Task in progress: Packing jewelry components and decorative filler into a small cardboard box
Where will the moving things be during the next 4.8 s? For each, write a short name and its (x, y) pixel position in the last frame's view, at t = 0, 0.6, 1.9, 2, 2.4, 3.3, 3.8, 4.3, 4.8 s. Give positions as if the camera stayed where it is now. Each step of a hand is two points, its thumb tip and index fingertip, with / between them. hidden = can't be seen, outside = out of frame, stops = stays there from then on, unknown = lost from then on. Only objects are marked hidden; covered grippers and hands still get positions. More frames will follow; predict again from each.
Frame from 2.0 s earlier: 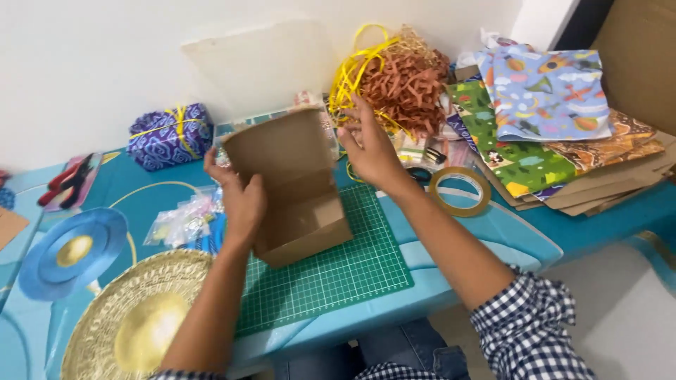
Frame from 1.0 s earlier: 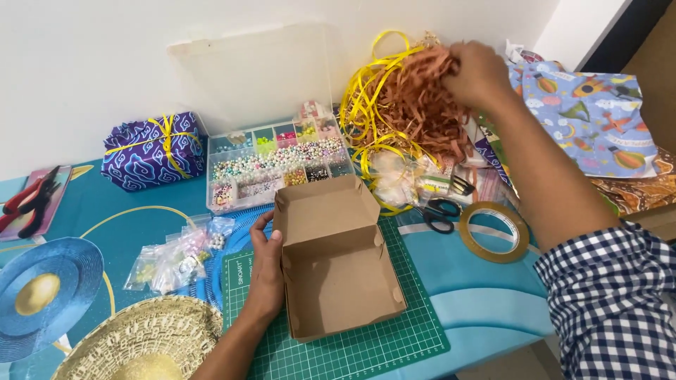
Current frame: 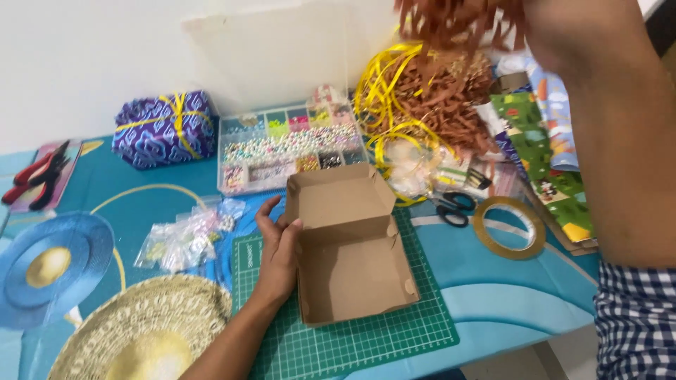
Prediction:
handful of rust-brown shredded paper: (459, 19) (347, 263) (358, 269) (357, 268) (361, 263) (355, 267) (358, 265) (356, 270) (354, 274)
left hand: (296, 222)/(282, 199) (283, 229)/(281, 214) (360, 315)/(345, 306) (346, 293)/(337, 289) (320, 262)/(328, 256) (339, 309)/(340, 293) (342, 298)/(343, 298) (332, 317)/(336, 309) (165, 212)/(168, 208)
right hand: outside/(500, 11) (380, 267)/(352, 247) (382, 271)/(375, 269) (378, 276)/(371, 264) outside/(357, 372) (399, 295)/(401, 297) (395, 302)/(396, 313) (374, 297)/(375, 291) (372, 266)/(334, 233)

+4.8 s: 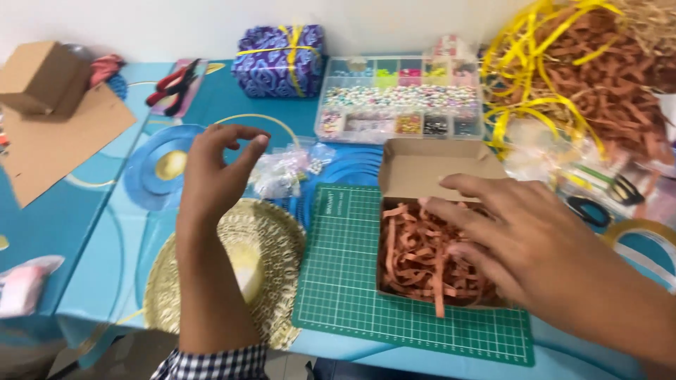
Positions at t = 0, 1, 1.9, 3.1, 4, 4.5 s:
zip bag of green and blue beads: hidden hidden hidden (276, 143) (303, 157) (304, 161)
left hand: (266, 142)/(269, 140) (296, 183)/(265, 176) (270, 151)/(253, 142) (256, 137)/(259, 147) (288, 144)/(293, 144) (286, 142)/(297, 143)
right hand: (460, 255)/(427, 207) (459, 255)/(434, 215) (457, 254)/(434, 214) (394, 217)/(379, 196) (311, 153)/(313, 133) (320, 156)/(315, 137)

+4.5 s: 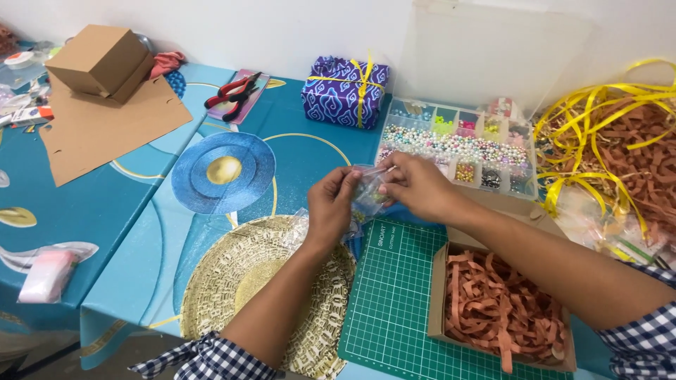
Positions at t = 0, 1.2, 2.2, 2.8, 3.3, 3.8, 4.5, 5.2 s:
zip bag of green and blue beads: (369, 192) (373, 198) (476, 314) stops
zip bag of small silver findings: (299, 231) (299, 231) (299, 231) (299, 231) (299, 231) (299, 231) (312, 225) (311, 221)
left hand: (358, 172)/(366, 175) (374, 186)/(366, 168) (375, 193)/(387, 178) (382, 196)/(393, 183) (345, 164)/(352, 157) (313, 161)/(306, 157) (308, 236)/(313, 213) (302, 218)/(308, 206)
right hand: (383, 190)/(379, 170) (379, 190)/(378, 183) (484, 302)/(473, 298) (487, 297)/(485, 297) (514, 335)/(513, 326) (521, 365)/(508, 373) (389, 241)/(396, 241) (354, 207)/(349, 211)

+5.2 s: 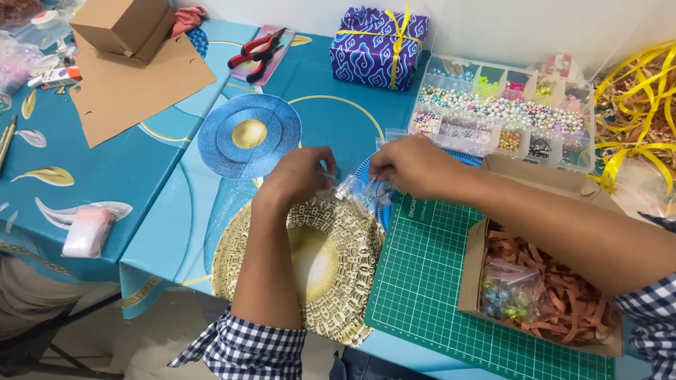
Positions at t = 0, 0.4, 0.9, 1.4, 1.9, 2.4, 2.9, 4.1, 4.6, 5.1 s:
zip bag with metal ring: (374, 196) (366, 204) (367, 204) (357, 191) (374, 187) (387, 176) (394, 174) (536, 236) (565, 313) (571, 317)
zip bag of small silver findings: (336, 190) (331, 184) (330, 177) (332, 172) (346, 161) (380, 161) (390, 168) hidden hidden hidden
left hand: (327, 187)/(333, 174) (316, 174)/(334, 156) (324, 173)/(328, 143) (328, 172)/(334, 140) (345, 153)/(343, 109) (379, 165)/(380, 115) (382, 174)/(385, 121) (412, 187)/(413, 138) (493, 251)/(494, 223) (580, 309)/(558, 301)
right hand: (382, 177)/(376, 180) (367, 197)/(363, 198) (365, 198)/(368, 194) (362, 188)/(363, 184) (387, 183)/(376, 155) (397, 176)/(393, 167) (404, 168)/(400, 165) (564, 234)/(540, 227) (580, 308)/(571, 286) (585, 315)/(579, 300)

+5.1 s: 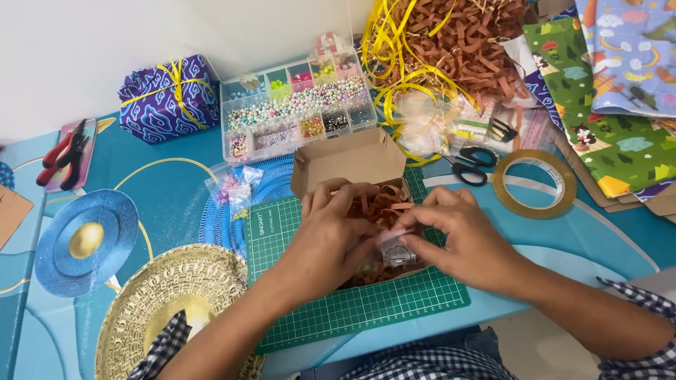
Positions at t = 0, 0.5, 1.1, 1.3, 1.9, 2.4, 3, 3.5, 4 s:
zip bag of green and blue beads: hidden hidden (347, 261) (349, 261) (353, 265) (350, 261) (362, 268) (366, 266) (369, 265)
left hand: (381, 243)/(371, 244) (382, 238)/(372, 245) (326, 269)/(323, 261) (332, 274)/(320, 264) (332, 246)/(328, 262) (302, 247)/(324, 249) (369, 222)/(369, 220) (378, 252)/(369, 239) (366, 244)/(365, 237)
right hand: (401, 242)/(395, 231) (406, 237)/(400, 219) (408, 240)/(401, 226) (410, 240)/(402, 226) (410, 238)/(403, 233) (412, 241)/(409, 235) (379, 256)/(402, 240) (400, 237)/(391, 228) (401, 239)/(405, 235)

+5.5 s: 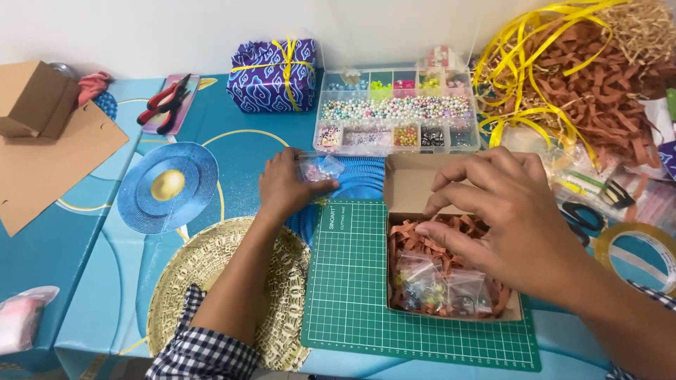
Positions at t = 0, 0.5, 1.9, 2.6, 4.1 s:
zip bags of pink, yellow and white beads: (320, 169) (319, 172) (413, 194) (424, 213) (447, 184)
left hand: (340, 183)/(303, 157) (328, 171)/(316, 168) (418, 183)/(413, 176) (427, 205)/(428, 197) (452, 169)/(461, 146)
right hand: (425, 233)/(433, 215) (421, 234)/(427, 216) (440, 186)/(442, 166) (446, 200)/(444, 199) (482, 187)/(484, 183)

